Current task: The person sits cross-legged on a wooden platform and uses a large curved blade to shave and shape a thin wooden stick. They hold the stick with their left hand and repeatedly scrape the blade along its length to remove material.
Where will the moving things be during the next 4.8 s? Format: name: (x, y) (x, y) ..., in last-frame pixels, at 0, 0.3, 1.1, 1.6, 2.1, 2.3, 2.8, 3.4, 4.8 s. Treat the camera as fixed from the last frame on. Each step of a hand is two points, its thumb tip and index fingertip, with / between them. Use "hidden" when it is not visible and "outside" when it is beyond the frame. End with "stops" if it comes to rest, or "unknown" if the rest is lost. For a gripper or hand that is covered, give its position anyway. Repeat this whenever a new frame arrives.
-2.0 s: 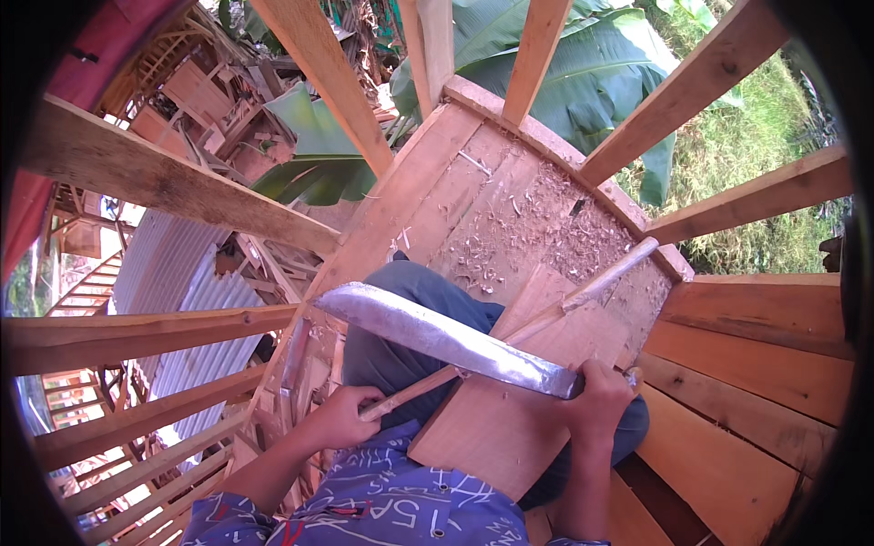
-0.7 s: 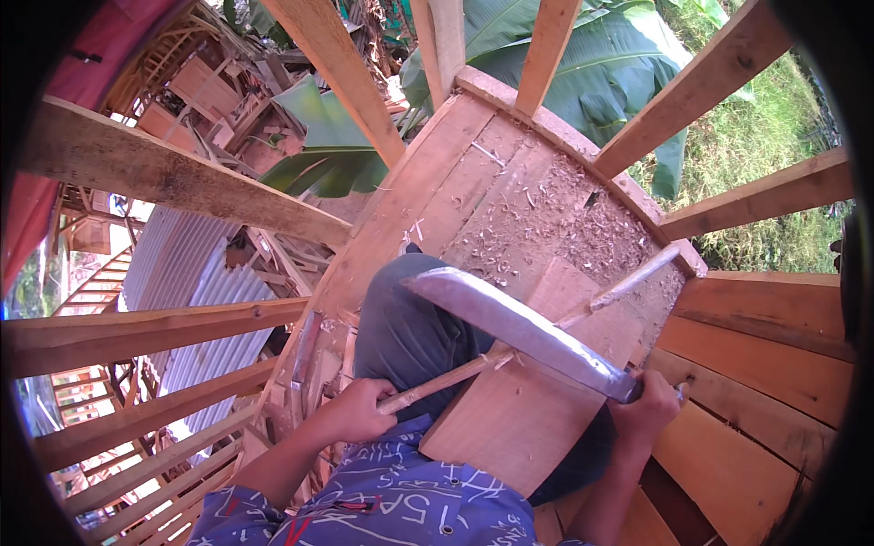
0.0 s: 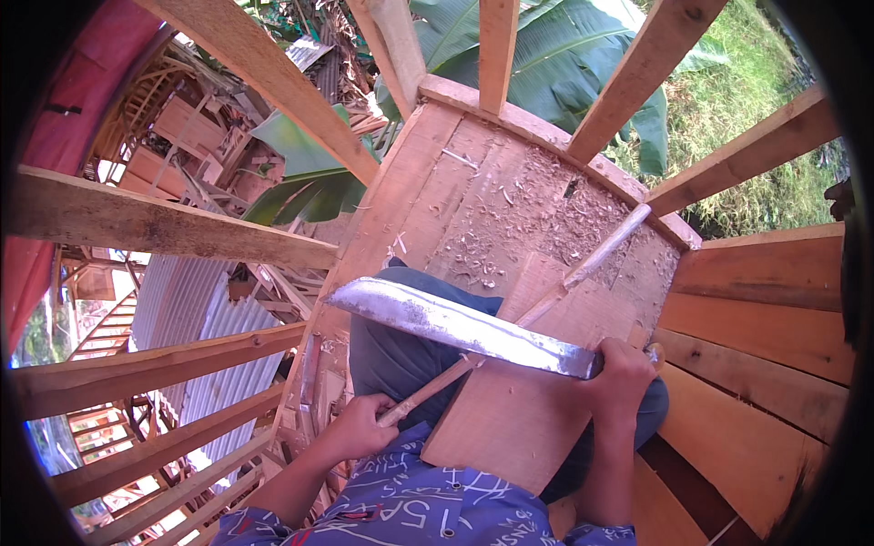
large curved machete: (485, 334) (513, 335) (476, 322) (509, 339) (508, 302) (485, 311) (504, 293) (482, 278) (479, 316)
thin carved wooden stick: (519, 324) (529, 326) (512, 313) (531, 331) (517, 313) (505, 310) (508, 307) (497, 293) (486, 281)
right hand: (589, 358)/(601, 357) (619, 360)/(630, 363) (583, 355)/(593, 353) (619, 350)/(627, 354) (604, 351)/(614, 352) (591, 341)/(602, 343) (600, 336)/(610, 339) (579, 317)/(597, 320) (585, 324)/(595, 324)

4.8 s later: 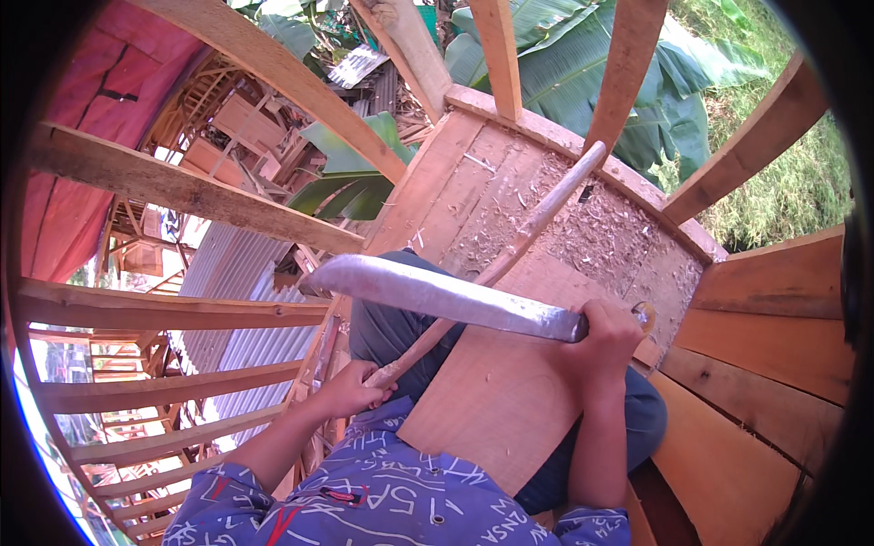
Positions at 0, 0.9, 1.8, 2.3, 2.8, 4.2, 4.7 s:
large curved machete: (467, 302) (478, 291) (469, 318) (484, 287) (501, 274) (469, 311) (502, 280)
thin carved wooden stick: (489, 276) (492, 265) (490, 274) (507, 287) (508, 291) (497, 284) (498, 280)
left hand: (383, 394)/(389, 389) (380, 393)/(390, 388) (388, 395)/(389, 388) (402, 401)/(385, 387) (403, 400)/(382, 385) (395, 402)/(381, 385) (389, 400)/(382, 385)
right hand: (575, 322)/(585, 323) (585, 308)/(597, 314) (572, 326)/(581, 325) (595, 320)/(600, 320) (596, 321)/(604, 320) (576, 318)/(588, 320) (604, 314)/(612, 318)

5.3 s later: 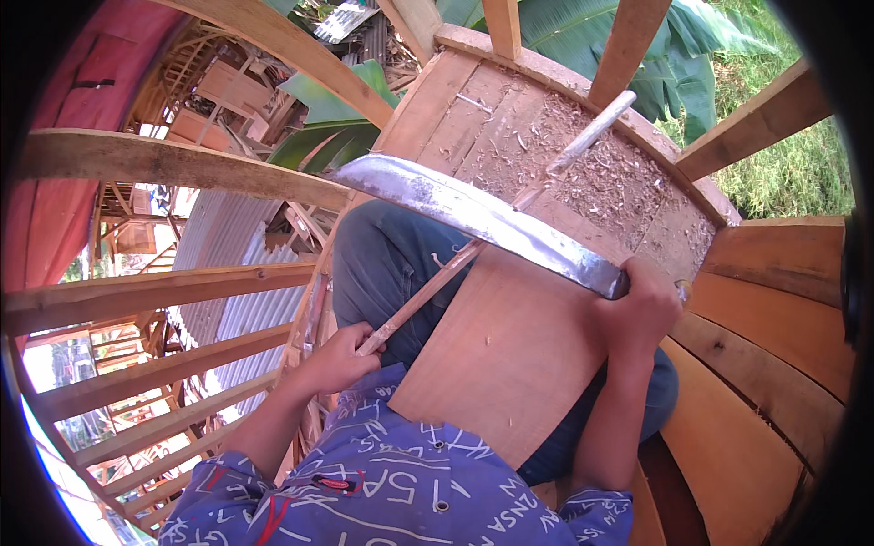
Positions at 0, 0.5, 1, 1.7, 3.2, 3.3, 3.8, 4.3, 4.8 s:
large curved machete: (500, 225) (480, 224) (458, 253) (451, 213) (479, 209) (487, 203) (479, 201) (458, 239) (496, 191)
thin carved wooden stick: (494, 229) (488, 220) (488, 217) (482, 213) (481, 223) stops
left hand: (374, 365)/(377, 347) (370, 364)/(376, 350) (367, 364)/(375, 350) (353, 352)/(375, 355) stops
right hand: (616, 279)/(623, 278) (592, 279)/(605, 278) (581, 272)/(596, 278) (573, 274)/(588, 276) (594, 255)/(607, 261) (599, 257)/(611, 265) (593, 259)/(605, 262) (570, 263)/(585, 266) (609, 257)/(620, 258)

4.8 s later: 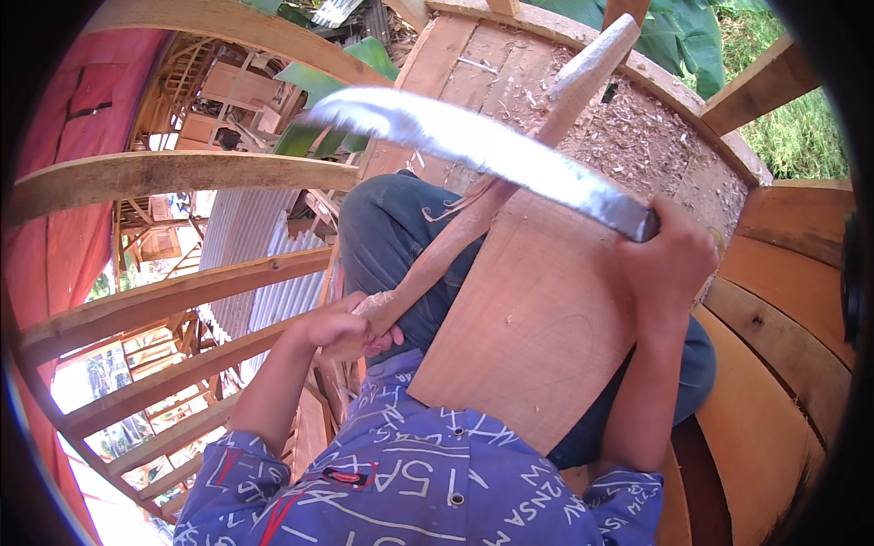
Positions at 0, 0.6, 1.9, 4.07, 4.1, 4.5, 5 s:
large curved machete: (505, 154) (476, 188) (479, 217) (517, 149) (524, 140) (495, 183) (478, 200)
right hand: (636, 220)/(648, 220) (609, 233)/(616, 230) (600, 240)/(618, 244) (641, 231)/(648, 227) (647, 231)/(655, 231) (623, 236)/(629, 232) (615, 231)/(626, 232)

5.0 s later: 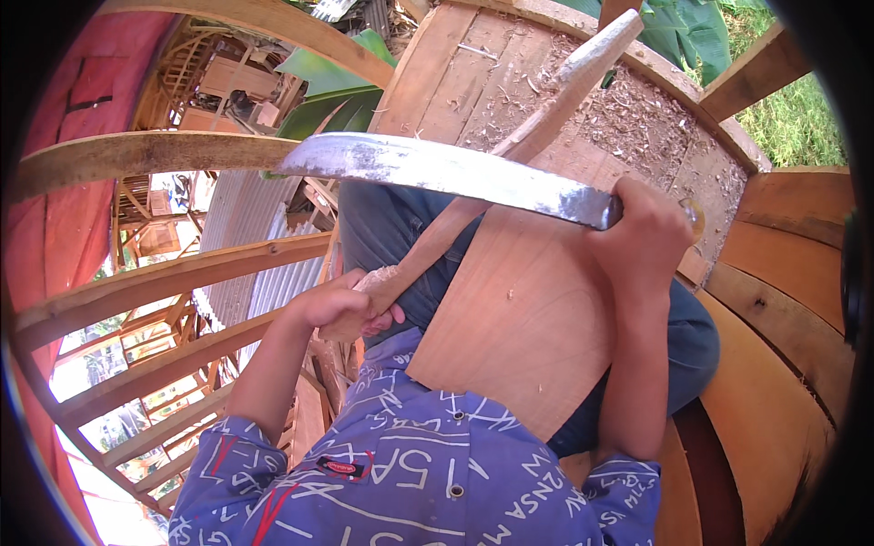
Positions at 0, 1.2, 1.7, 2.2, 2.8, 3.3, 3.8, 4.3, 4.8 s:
large curved machete: (481, 176) (506, 137) (515, 140) (542, 122) (517, 177) (518, 216) (536, 167) (493, 174) (574, 76)
thin carved wooden stick: (500, 173) (499, 178) (506, 174) (507, 170) (513, 184) (510, 176) (497, 201) (501, 193) (513, 196)
left hand: (371, 312)/(398, 318) (377, 312)/(402, 317) (380, 311)/(411, 310) (365, 312)/(400, 313) (372, 319)/(403, 316) (376, 330)/(377, 311) (365, 326)/(352, 301) (366, 317)/(354, 296) (371, 314)/(357, 295)
right hand: (619, 208)/(630, 210) (621, 202)/(628, 196) (632, 197)/(639, 195) (649, 205)/(659, 205) (649, 220)/(656, 219) (647, 207)/(659, 218) (670, 201)/(681, 210) (649, 207)/(658, 208) (648, 234)/(660, 239)

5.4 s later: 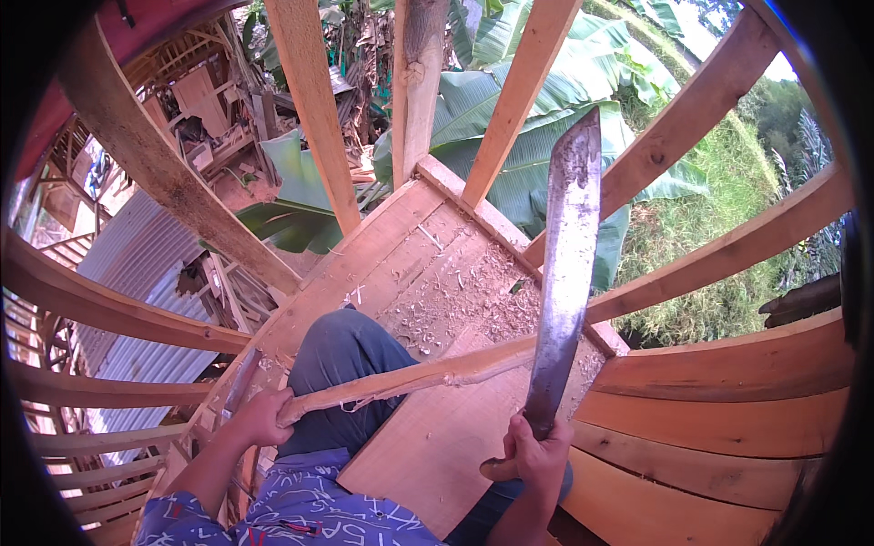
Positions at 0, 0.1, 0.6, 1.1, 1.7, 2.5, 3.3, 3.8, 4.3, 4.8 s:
large curved machete: (565, 293) (574, 297) (613, 294) (619, 306) (502, 330) (452, 329) (442, 296) (558, 290) (553, 287) (573, 296)
thin carved wooden stick: (434, 373) (438, 377) (444, 388) (441, 390) (437, 380) (436, 385) (433, 382) (432, 385) (433, 380) (433, 377)
right hand: (517, 413)/(518, 424) (511, 418)/(513, 428) (509, 435)/(512, 439) (510, 442)/(513, 447) (465, 454)/(476, 461) (448, 455)/(456, 459) (445, 443)/(457, 444) (487, 416)/(495, 423) (486, 414)/(495, 422) (499, 421)/(505, 430)

